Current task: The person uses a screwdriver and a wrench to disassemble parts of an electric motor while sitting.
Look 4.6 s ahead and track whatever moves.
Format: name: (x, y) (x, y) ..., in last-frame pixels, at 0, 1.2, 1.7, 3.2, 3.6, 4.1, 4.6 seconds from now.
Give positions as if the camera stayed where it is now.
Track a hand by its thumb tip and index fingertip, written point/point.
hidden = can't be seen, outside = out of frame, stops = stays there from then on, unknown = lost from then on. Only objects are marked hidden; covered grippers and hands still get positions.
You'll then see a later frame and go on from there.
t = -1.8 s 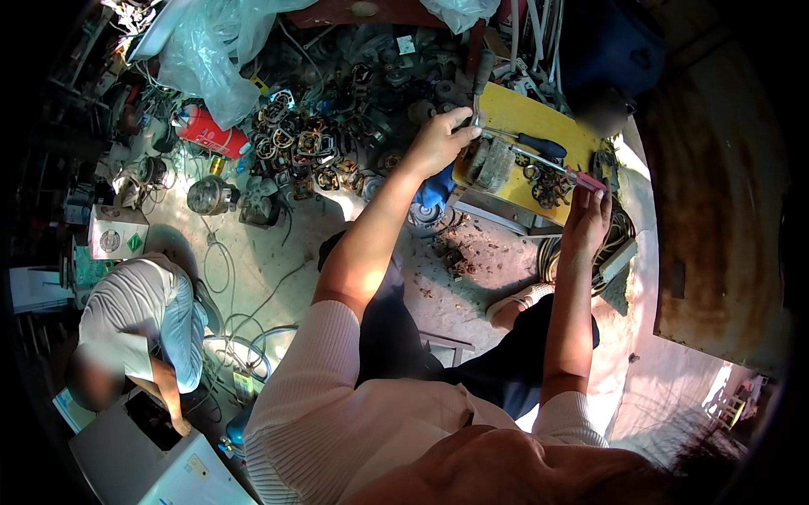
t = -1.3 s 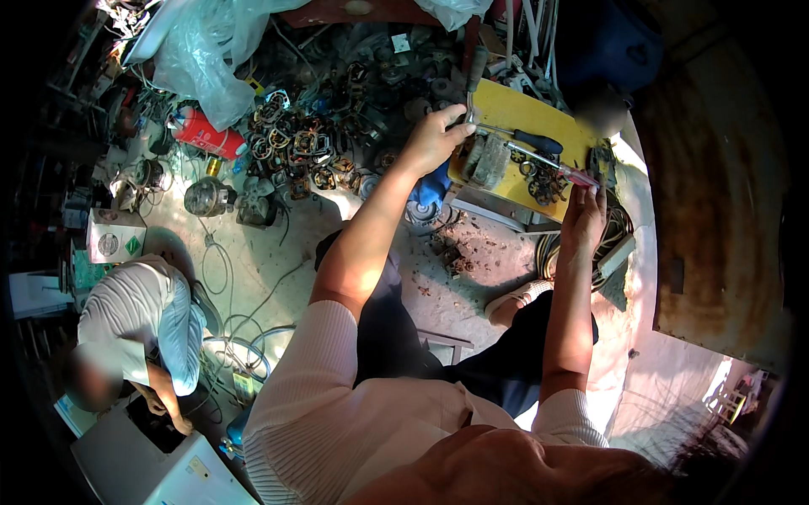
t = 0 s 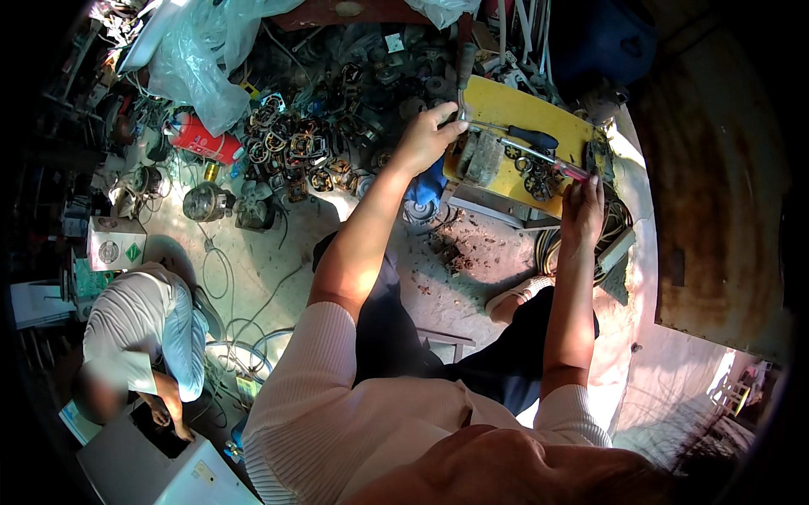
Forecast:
pink-handled screwdriver: (550, 160) (551, 159) (550, 160) (545, 163) (549, 160) (536, 214) (517, 196)
right hand: (593, 179)/(594, 170) (591, 177)/(599, 165) (589, 176)/(595, 165) (586, 177)/(586, 170) (589, 169)/(590, 159) (546, 146)/(541, 149) (501, 140)/(503, 145)

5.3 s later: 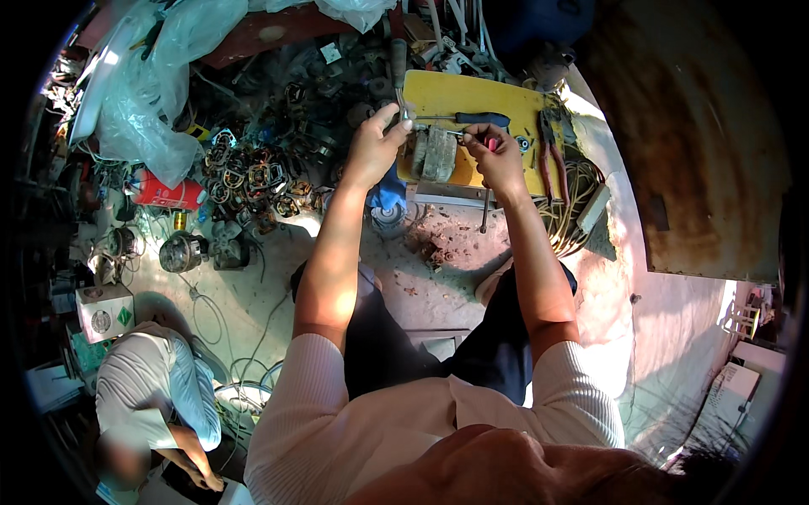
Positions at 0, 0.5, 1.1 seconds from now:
pink-handled screwdriver: (488, 188) (515, 155) (503, 189)
right hand: (468, 137)/(469, 135) (495, 141)/(499, 137) (485, 136)/(485, 132)

